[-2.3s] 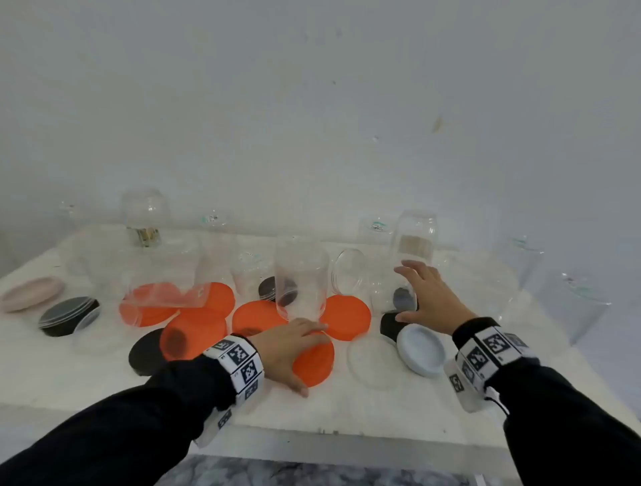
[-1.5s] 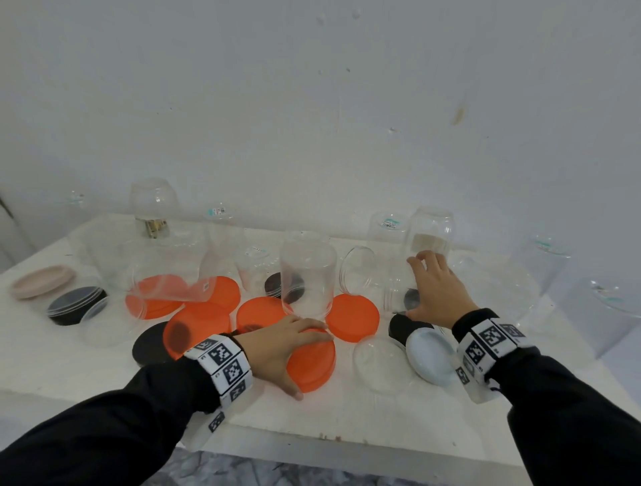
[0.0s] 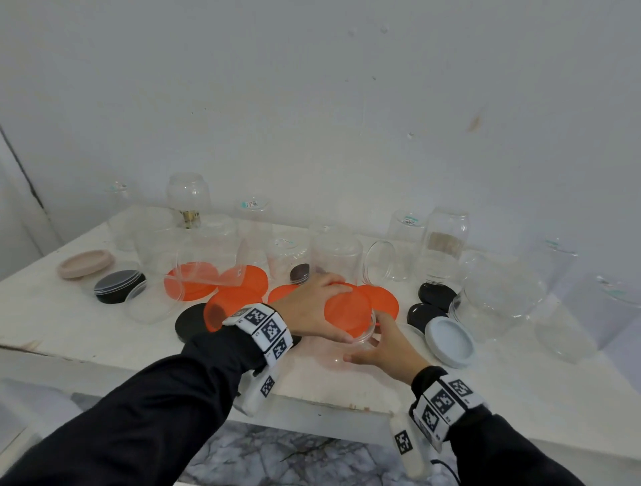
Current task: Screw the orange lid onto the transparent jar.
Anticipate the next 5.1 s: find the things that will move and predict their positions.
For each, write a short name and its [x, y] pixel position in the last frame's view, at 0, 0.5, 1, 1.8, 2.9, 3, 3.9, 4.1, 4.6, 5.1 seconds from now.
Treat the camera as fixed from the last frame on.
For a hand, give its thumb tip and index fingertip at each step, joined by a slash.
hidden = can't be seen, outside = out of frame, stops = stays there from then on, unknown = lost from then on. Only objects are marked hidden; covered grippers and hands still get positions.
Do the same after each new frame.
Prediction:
small transparent jar: [345, 341] [351, 342] [339, 339] [337, 341] [341, 344] [340, 345] [337, 343] [338, 345] [336, 344] [331, 332]
left hand: [353, 339]/[354, 285] [354, 349]/[360, 288] [346, 353]/[333, 292] [339, 351]/[332, 293] [338, 352]/[331, 295] [337, 352]/[333, 296] [340, 353]/[334, 296] [340, 352]/[329, 294] [341, 353]/[332, 297] [338, 344]/[338, 288]
right hand: [341, 359]/[360, 313] [340, 358]/[362, 314] [341, 344]/[326, 280] [338, 341]/[317, 289] [334, 342]/[312, 292] [343, 343]/[310, 300] [337, 340]/[310, 298] [326, 337]/[314, 288] [319, 333]/[316, 288] [326, 324]/[328, 279]

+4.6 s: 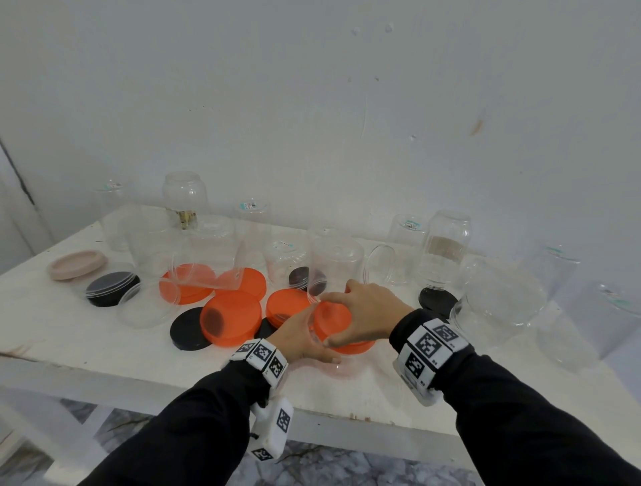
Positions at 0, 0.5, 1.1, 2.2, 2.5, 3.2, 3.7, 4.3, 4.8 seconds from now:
orange screw lid: [338, 325] [343, 317] [402, 205] [346, 203] [345, 207] [343, 216] stops
small transparent jar: [338, 354] [335, 339] [381, 213] [346, 222] [345, 226] [344, 235] stops
orange screw lid: [286, 306] [286, 306] [286, 306] [286, 306] [286, 306] [286, 306] [286, 306] [300, 307] [300, 308]
left hand: [341, 361]/[333, 303] [339, 354]/[339, 294] [298, 240]/[294, 228] [304, 242]/[297, 231] [306, 243]/[298, 232] [309, 238]/[299, 234] [306, 236]/[303, 227] [305, 309]/[298, 281] [302, 321]/[294, 300]
right hand: [320, 341]/[316, 294] [328, 333]/[330, 285] [386, 223]/[403, 167] [342, 213]/[336, 187] [340, 216]/[334, 192] [338, 223]/[331, 201] [326, 189]/[322, 178] [337, 278]/[312, 235] [353, 279]/[331, 223]

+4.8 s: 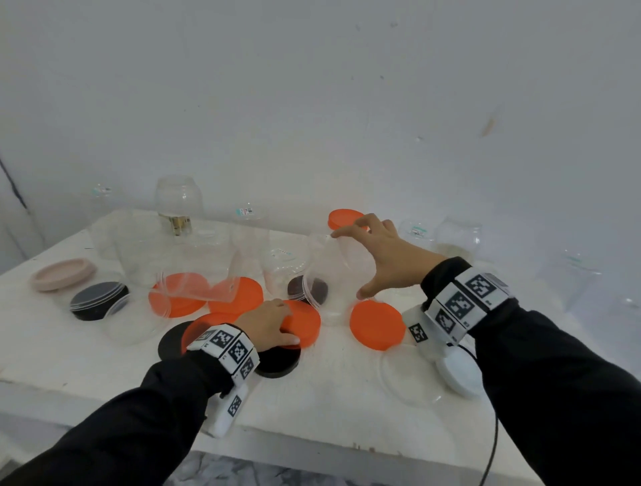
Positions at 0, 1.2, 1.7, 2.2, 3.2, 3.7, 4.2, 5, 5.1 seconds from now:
tall transparent cylindrical jar: [339, 276] [461, 292] [423, 296] [376, 335] [355, 358] stops
transparent lid: [412, 375] [400, 377] [356, 351] [289, 319] [360, 323] [356, 325] stops
left hand: [300, 337]/[293, 313] [418, 412]/[426, 352] [361, 386]/[367, 322] [317, 363]/[291, 295] [371, 360]/[361, 297] [368, 374]/[337, 283] [363, 371]/[339, 303] stops
right hand: [356, 293]/[332, 232] [470, 329]/[493, 268] [429, 333]/[453, 276] [379, 378]/[393, 319] [364, 381]/[371, 324] [376, 374]/[381, 296] [369, 359]/[321, 302] [360, 364]/[319, 314] [350, 362]/[329, 311]

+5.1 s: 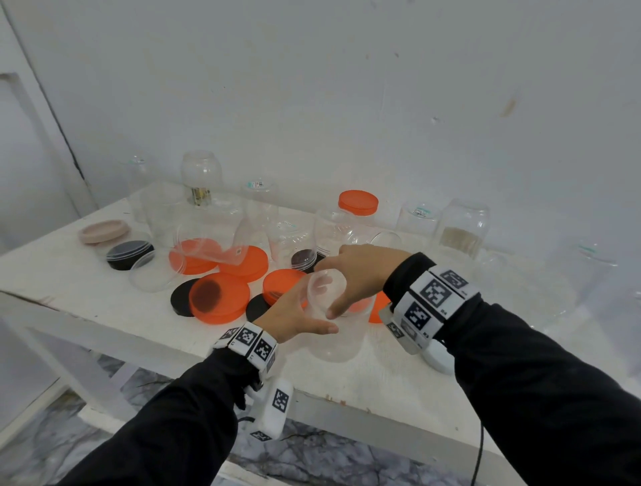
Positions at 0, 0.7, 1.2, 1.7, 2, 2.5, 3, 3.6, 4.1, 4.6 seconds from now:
tall transparent cylindrical jar: [337, 323] [335, 322] [339, 301] [318, 176] [312, 174] [311, 194] [306, 203] stops
transparent lid: [335, 292] [332, 293] [338, 272] [344, 162] [333, 156] [313, 176] [305, 184] [311, 182] stops
left hand: [342, 329]/[330, 272] [343, 329]/[331, 274] [336, 318]/[324, 265] [264, 188]/[260, 164] [264, 195]/[269, 165] [264, 200]/[276, 175] [264, 201]/[277, 175] [264, 201]/[276, 175] [264, 198]/[273, 174] [259, 192]/[269, 169]
right hand: [325, 318]/[316, 275] [319, 314]/[310, 272] [327, 290]/[318, 249] [324, 175]/[345, 136] [314, 168]/[332, 135] [302, 188]/[307, 160] [299, 194]/[296, 171] [293, 176]/[292, 164] [279, 248]/[271, 209] [278, 249]/[273, 208]

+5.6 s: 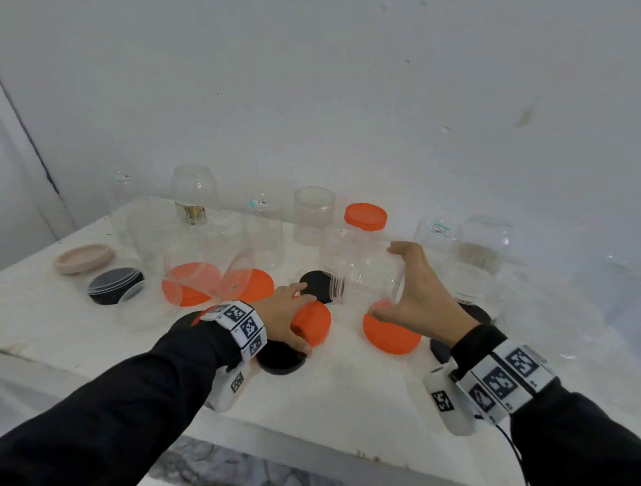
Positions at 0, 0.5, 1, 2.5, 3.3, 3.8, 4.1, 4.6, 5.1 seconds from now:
wide transparent jar: [368, 273] [377, 331] [363, 340] [354, 367] [346, 371] stops
orange screw lid: [309, 323] [312, 300] [322, 288] [354, 334] [345, 340] [347, 340] [348, 338] [349, 338] [348, 344]
left hand: [310, 351]/[317, 294] [321, 329]/[310, 280] [338, 312]/[321, 270] [352, 393]/[340, 295] [348, 382]/[350, 320] [345, 383]/[349, 318] [347, 384]/[349, 314] [347, 384]/[348, 313] [339, 381]/[346, 317]
right hand: [370, 308]/[387, 250] [379, 371]/[398, 296] [368, 381]/[391, 311] [365, 389]/[375, 302] [366, 376]/[317, 317] [347, 378]/[320, 310] [326, 365]/[343, 311] [333, 371]/[326, 301] [355, 384]/[316, 317]

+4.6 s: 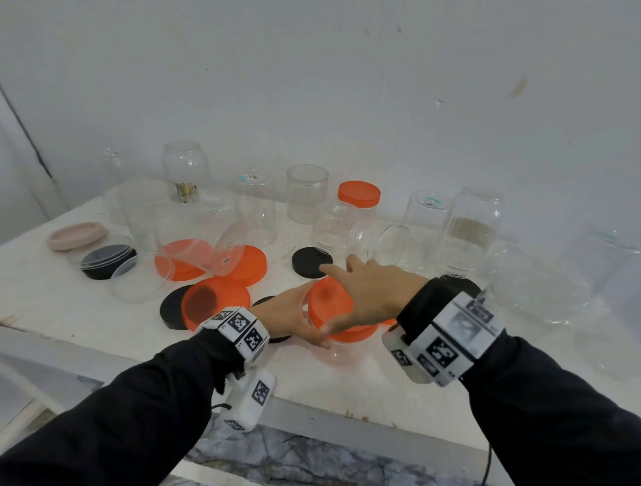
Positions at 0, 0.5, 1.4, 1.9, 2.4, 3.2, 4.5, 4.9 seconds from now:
wide transparent jar: [340, 339] [337, 341] [339, 345] [353, 301] [398, 193] [367, 179] [366, 212] [364, 227]
orange screw lid: [340, 308] [339, 313] [340, 312] [359, 281] [429, 189] [386, 174] [377, 193] [371, 210]
narrow-mouthed transparent jar: [334, 227] [334, 227] [334, 227] [334, 227] [334, 227] [319, 213] [309, 212] [310, 212]
left hand: [336, 348]/[338, 283] [329, 346]/[336, 287] [331, 349]/[344, 288] [346, 320]/[356, 254] [346, 237]/[340, 202] [334, 223]/[311, 197] [322, 224]/[299, 195] [322, 224]/[299, 195]
right hand: [322, 334]/[317, 270] [343, 346]/[306, 285] [329, 338]/[320, 281] [352, 314]/[350, 247] [406, 213]/[446, 158] [369, 190]/[396, 151] [376, 212]/[372, 174] [365, 227]/[365, 193]

